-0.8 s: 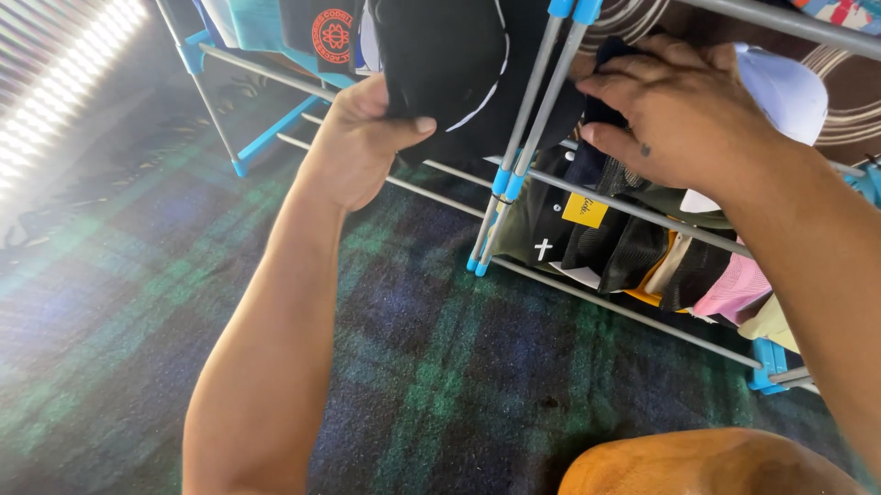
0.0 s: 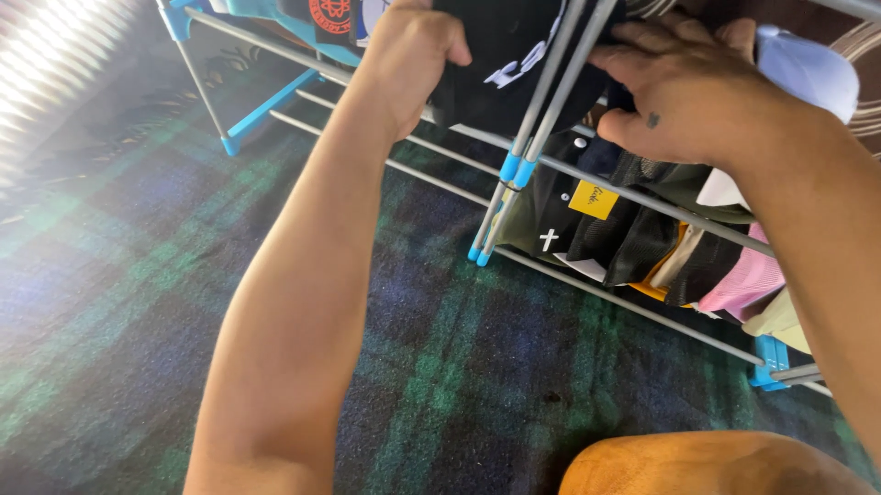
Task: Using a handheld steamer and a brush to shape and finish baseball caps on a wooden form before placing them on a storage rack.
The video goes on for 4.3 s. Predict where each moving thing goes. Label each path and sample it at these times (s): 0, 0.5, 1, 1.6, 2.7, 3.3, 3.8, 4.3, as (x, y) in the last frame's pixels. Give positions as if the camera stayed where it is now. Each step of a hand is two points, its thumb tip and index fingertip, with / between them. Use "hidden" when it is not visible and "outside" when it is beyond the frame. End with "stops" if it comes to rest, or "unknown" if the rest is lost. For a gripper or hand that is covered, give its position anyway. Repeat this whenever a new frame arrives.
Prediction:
black cap with white lettering: (502, 58) (511, 71) (508, 66) (512, 62) (494, 43) (482, 30) stops
pale lavender cap: (805, 76) (805, 76) (805, 76) (805, 76) (757, 148) (784, 124) stops
white cap with colorful print: hidden hidden hidden hidden (814, 203) (814, 203) (801, 197) (788, 193)
left hand: (460, 53)/(432, 35) (521, 33)/(514, 34) (507, 14)/outside (478, 51)/(463, 27) (461, 65)/(434, 79) (471, 156)/(472, 159) (593, 169)/(576, 143) (570, 143)/(571, 137)
right hand: (597, 114)/(590, 50) (575, 125)/(584, 66) (573, 134)/(597, 86) (561, 128)/(577, 101) (742, 90)/(723, 69) outside/(872, 128) (794, 223)/(795, 199) (792, 228)/(783, 204)

